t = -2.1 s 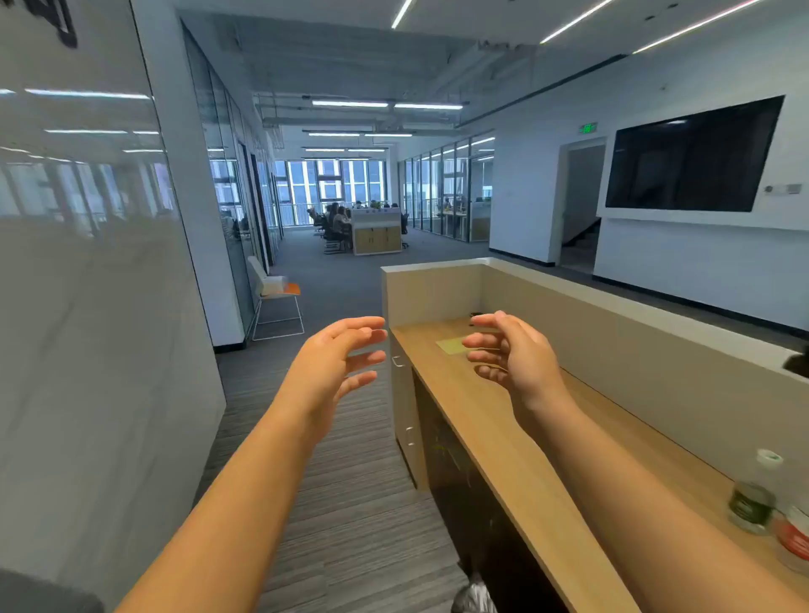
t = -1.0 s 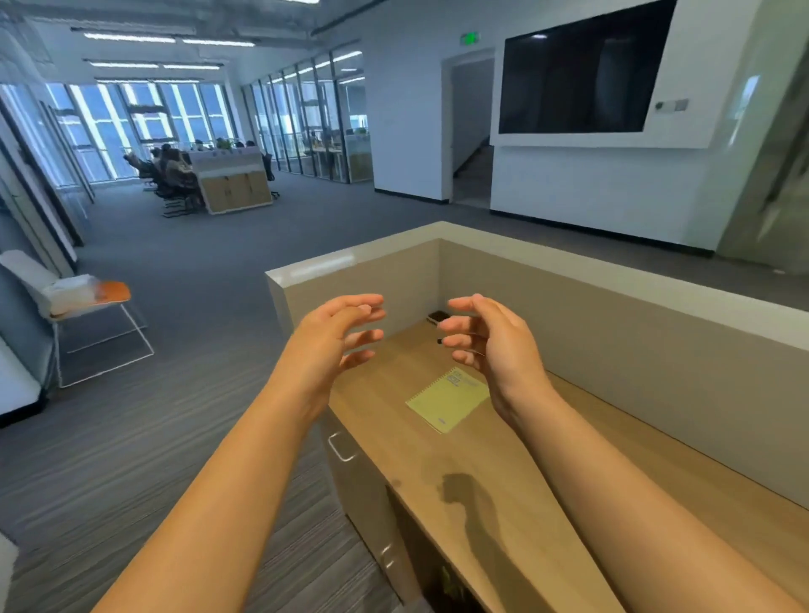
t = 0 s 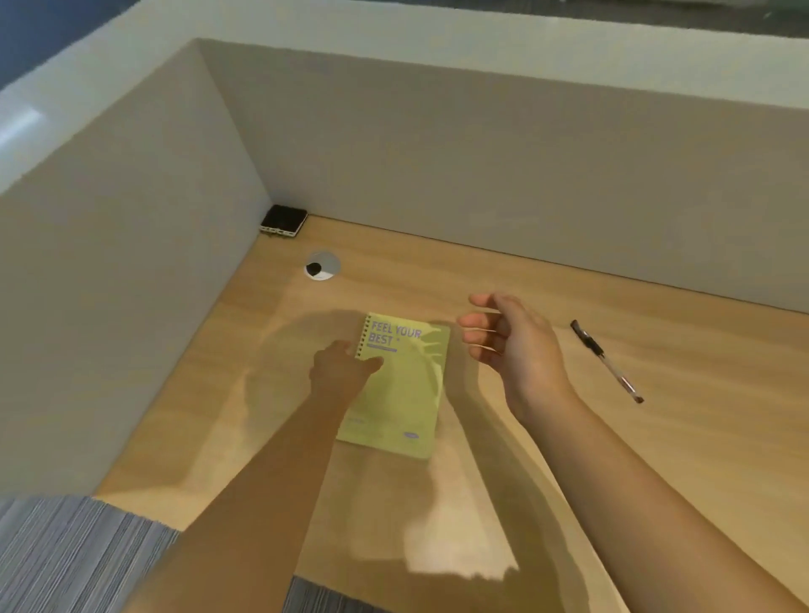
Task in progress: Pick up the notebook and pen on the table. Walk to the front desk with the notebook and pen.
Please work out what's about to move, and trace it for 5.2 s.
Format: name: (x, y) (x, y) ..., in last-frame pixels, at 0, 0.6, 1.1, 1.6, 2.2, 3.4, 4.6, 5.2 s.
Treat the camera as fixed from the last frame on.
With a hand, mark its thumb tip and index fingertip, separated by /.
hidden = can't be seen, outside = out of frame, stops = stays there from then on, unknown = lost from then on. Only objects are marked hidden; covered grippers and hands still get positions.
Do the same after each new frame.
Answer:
yellow spiral notebook: (394, 386) (422, 378) (524, 321) (527, 313) (368, 217) hidden outside outside
clear pen with black cap: (605, 360) (605, 360) (605, 360) (596, 332) (498, 166) hidden outside outside
left hand: (379, 362)/(347, 352) (414, 360)/(393, 343) (524, 306)/(510, 298) (526, 305)/(506, 291) (261, 188)/(289, 166) unknown
right hand: (497, 297)/(471, 300) (507, 308)/(484, 308) (642, 327)/(636, 316) (591, 324)/(587, 319) (431, 156)/(435, 110) unknown

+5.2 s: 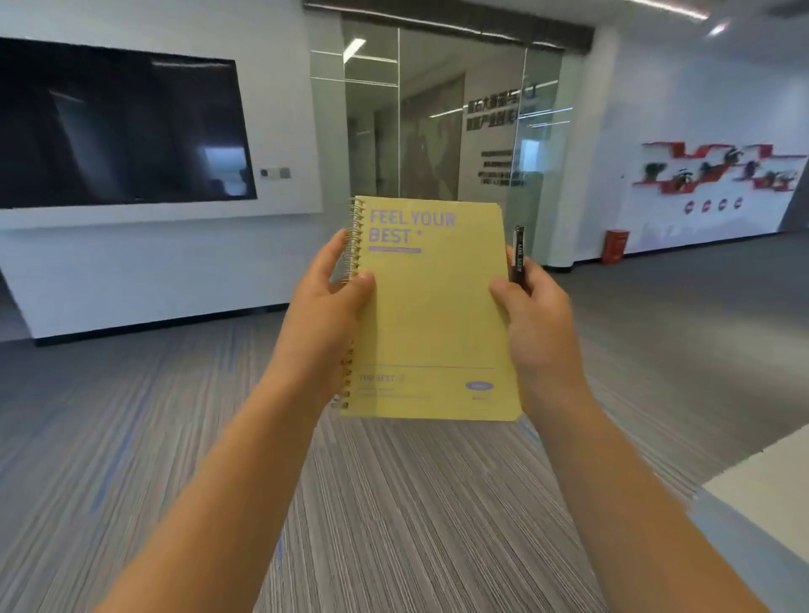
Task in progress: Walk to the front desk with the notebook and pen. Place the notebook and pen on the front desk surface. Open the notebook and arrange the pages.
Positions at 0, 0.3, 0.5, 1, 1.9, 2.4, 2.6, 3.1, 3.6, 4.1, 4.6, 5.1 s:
yellow spiral notebook: (430, 310) (474, 267) (502, 247) (630, 258) outside outside outside outside outside outside outside outside
clear pen with black cap: (518, 274) (535, 247) (552, 233) (670, 248) outside outside outside outside outside outside outside outside
left hand: (369, 263)/(352, 221) (434, 231)/(428, 204) (470, 217)/(471, 198) (614, 229)/(628, 214) outside outside outside outside outside outside outside outside
right hand: (499, 274)/(483, 256) (512, 245)/(500, 233) (530, 232)/(519, 224) (663, 249)/(654, 240) outside outside outside outside outside outside outside outside

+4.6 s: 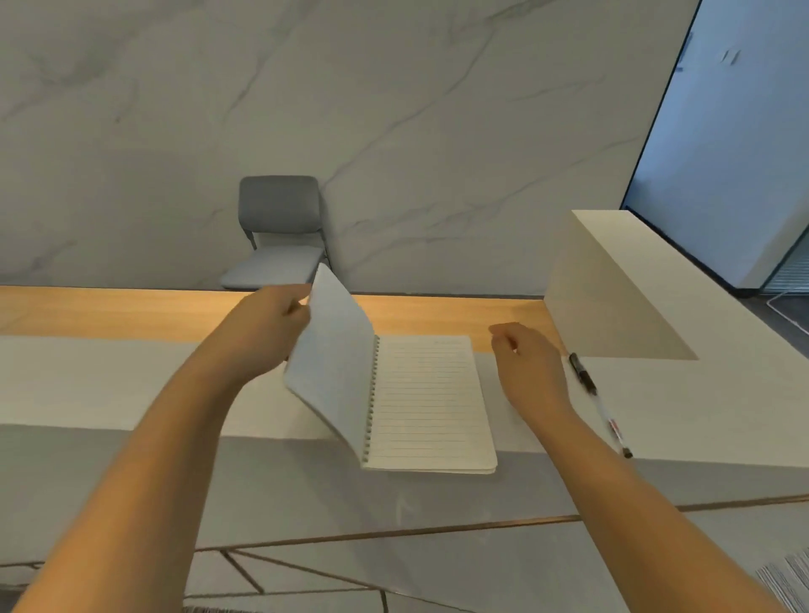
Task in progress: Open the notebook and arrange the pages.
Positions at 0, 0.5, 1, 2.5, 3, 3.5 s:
yellow spiral notebook: (398, 398) (375, 402) (378, 399) (371, 399) (369, 400) (368, 387)
clear pen with black cap: (600, 404) (600, 404) (600, 404) (494, 403) (482, 373) (482, 373)
left hand: (298, 309)/(322, 307) (254, 380)/(266, 363) (262, 383)/(268, 371) (254, 353)/(271, 338) (278, 392)/(283, 364) (279, 379)/(286, 353)
right hand: (502, 333)/(488, 323) (494, 341)/(480, 334) (519, 347)/(511, 336) (497, 380)/(497, 398) (436, 398)/(444, 368) (431, 387)/(441, 360)

